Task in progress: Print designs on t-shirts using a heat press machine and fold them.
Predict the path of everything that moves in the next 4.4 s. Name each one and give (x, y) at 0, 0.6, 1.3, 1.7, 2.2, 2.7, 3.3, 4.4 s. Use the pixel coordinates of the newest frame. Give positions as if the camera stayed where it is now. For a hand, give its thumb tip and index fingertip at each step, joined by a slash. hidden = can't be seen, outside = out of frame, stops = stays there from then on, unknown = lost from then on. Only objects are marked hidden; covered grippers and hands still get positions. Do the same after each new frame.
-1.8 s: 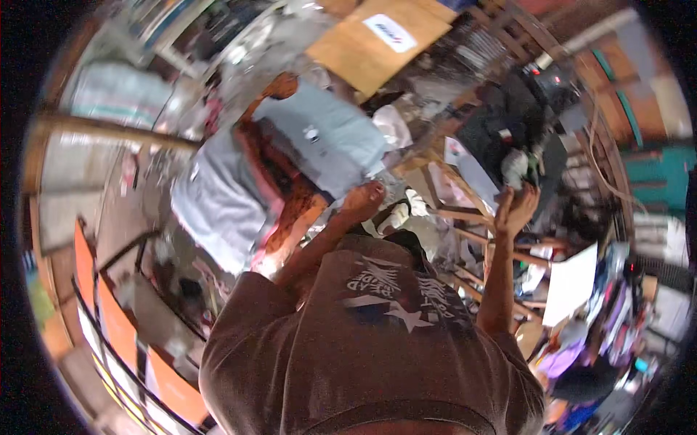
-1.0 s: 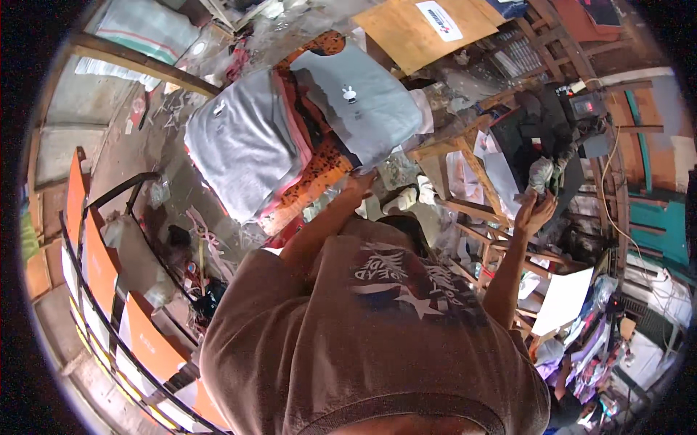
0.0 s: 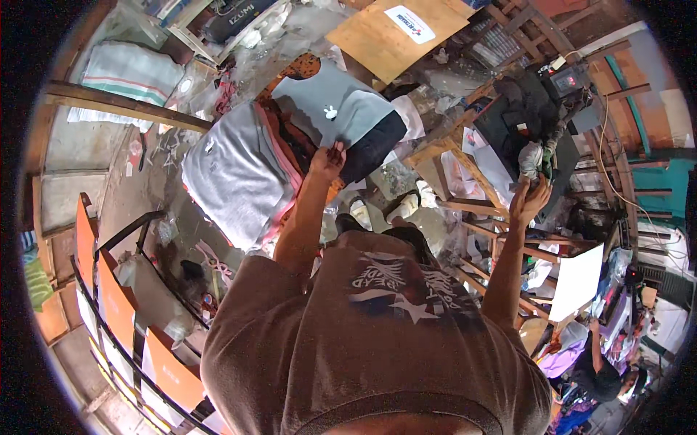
gray shirt panel with rabbit print: (332, 107) (332, 108) (332, 111) (335, 116) (338, 119) (339, 121) (339, 118) (342, 111)
left hand: (325, 145)/(334, 141) (328, 151)/(334, 148) (336, 157)/(337, 151) (365, 177)/(364, 177) (357, 177)/(357, 182) (363, 187)/(360, 184) (313, 126)/(321, 125) (360, 179)/(360, 158)

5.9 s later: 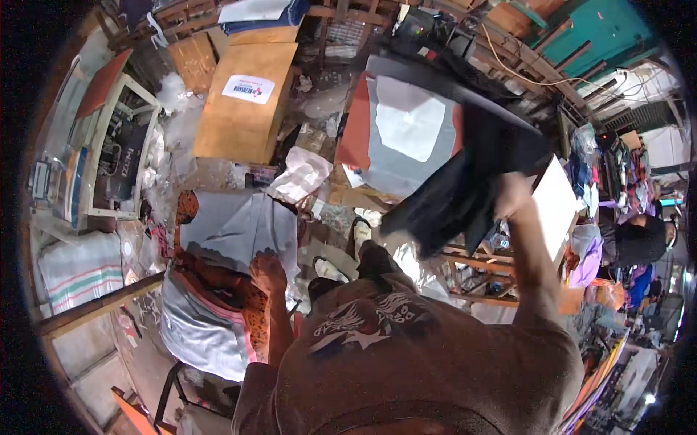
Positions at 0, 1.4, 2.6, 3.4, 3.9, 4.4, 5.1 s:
black cloth: (468, 185) (370, 226) (469, 82) stops
white protective paper sheet: (407, 122) (407, 122) hidden (491, 50) (460, 57) stops
gray shirt panel with rabbit print: (401, 163) (401, 163) (394, 167) (405, 142) (403, 138) (389, 161) (183, 286)
left hand: (271, 260)/(265, 258) (274, 260)/(273, 262) (364, 190)/(360, 190) (375, 191)/(371, 192) (370, 194)/(364, 197) (358, 238)/(358, 236) (145, 369)/(139, 352)
right hand: (499, 146)/(479, 143) (390, 212)/(379, 198) (452, 120)/(450, 115) (504, 44)/(497, 37) (433, 183)/(428, 181) (417, 208)/(414, 207) (120, 249)/(126, 248)

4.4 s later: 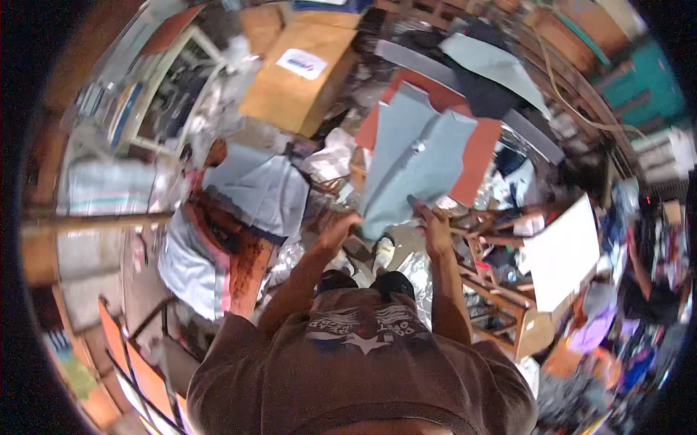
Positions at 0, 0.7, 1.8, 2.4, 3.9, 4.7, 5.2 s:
gray shirt panel with rabbit print: (414, 158) (174, 220) (188, 262) (134, 227) (214, 267) stops
gray shirt panel with rabbit print: (256, 190) (256, 190) (256, 190) (256, 190) (247, 185) (202, 173) (238, 244)
left hand: (356, 220)/(360, 220) (122, 264)/(124, 249) (185, 308)/(191, 305) (99, 270)/(102, 261) (227, 192)/(218, 177) (166, 171)/(166, 162) (191, 264)/(197, 249)
right hand: (423, 208)/(423, 207) (137, 158)/(143, 161) (187, 249)/(194, 238) (116, 205)/(120, 204) (246, 176)/(244, 172) (164, 161)/(165, 157) (175, 270)/(184, 251)

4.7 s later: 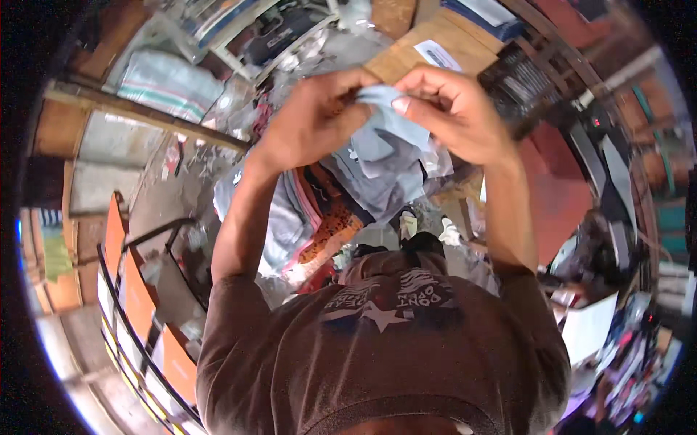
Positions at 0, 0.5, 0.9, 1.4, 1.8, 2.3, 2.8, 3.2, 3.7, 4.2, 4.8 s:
gray shirt panel with rabbit print: (387, 136) (442, 266) (444, 397) (525, 276) (627, 224) (526, 196) (514, 190) (505, 205) (500, 209) (499, 213) (515, 202)
left hand: (368, 114)/(368, 103) (429, 265)/(426, 244) (382, 378)/(377, 350) (573, 219)/(558, 209) (642, 195)/(638, 181) (472, 228)/(481, 217) (530, 145)/(529, 131) (532, 169)/(530, 155) (538, 151)/(535, 137) (540, 156)/(537, 143) (539, 179)/(537, 166)
right hand: (397, 107)/(392, 101) (525, 299)/(524, 277) outside (609, 300)/(606, 294) (651, 285)/(650, 277) (512, 266)/(513, 262) (565, 194)/(580, 194) (572, 208)/(583, 207) (571, 223)/(578, 222) (568, 224)/(574, 223) (546, 205)/(555, 199)

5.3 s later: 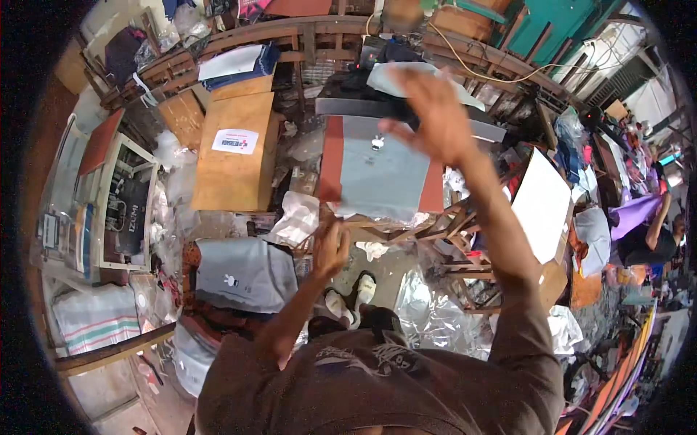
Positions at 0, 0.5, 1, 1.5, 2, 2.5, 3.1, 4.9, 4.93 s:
black heat press with lever handle: (397, 100) (397, 100) (397, 100) (397, 100) (397, 100) (389, 127) (382, 148) (385, 157) (384, 157)
white protective paper sheet: (408, 80) (388, 109) (355, 171) (366, 171) (372, 146) (372, 146) hidden hidden hidden
gray shirt panel with rabbit print: (245, 274) (245, 274) (245, 274) (245, 274) (245, 274) (245, 274) (245, 274) (229, 276) (229, 276)
left hand: (347, 231)/(343, 221) (296, 286)/(296, 284) (303, 246)/(304, 244) (320, 233)/(319, 231) (314, 246)/(314, 245) (298, 306)/(298, 304) (312, 321)/(308, 318) (255, 304)/(261, 303) (262, 304)/(267, 306)
right hand: (393, 135)/(396, 90) (397, 158)/(398, 148) (384, 156)/(383, 158) (402, 149)/(401, 140) (373, 171)/(368, 153) unknown

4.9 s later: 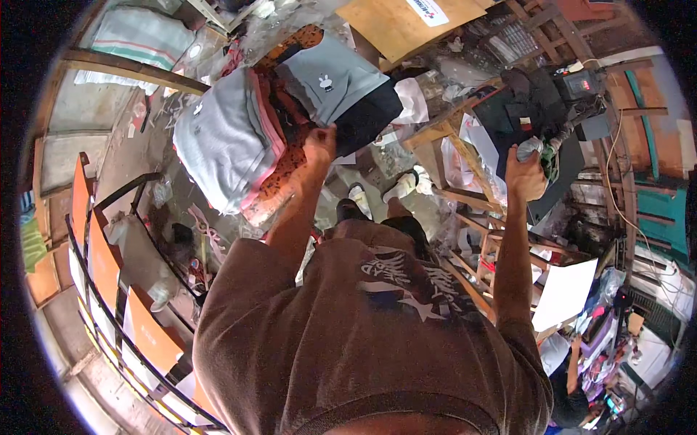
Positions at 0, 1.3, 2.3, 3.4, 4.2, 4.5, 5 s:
black heat press with lever handle: (529, 139) (529, 136) (529, 134) (529, 138) (550, 138) (570, 127) (587, 126)
left hand: (333, 126)/(331, 132) (369, 134)/(370, 146) (372, 149)/(363, 118) (375, 148)/(363, 118) (370, 152)/(363, 119) (367, 154)/(361, 120) (375, 152)/(363, 119)
right hand: (516, 146)/(531, 157) (517, 145)/(532, 158) (517, 145)/(532, 157) (518, 159)/(550, 145) (605, 153)/(614, 136) (663, 131)/(676, 128) unknown

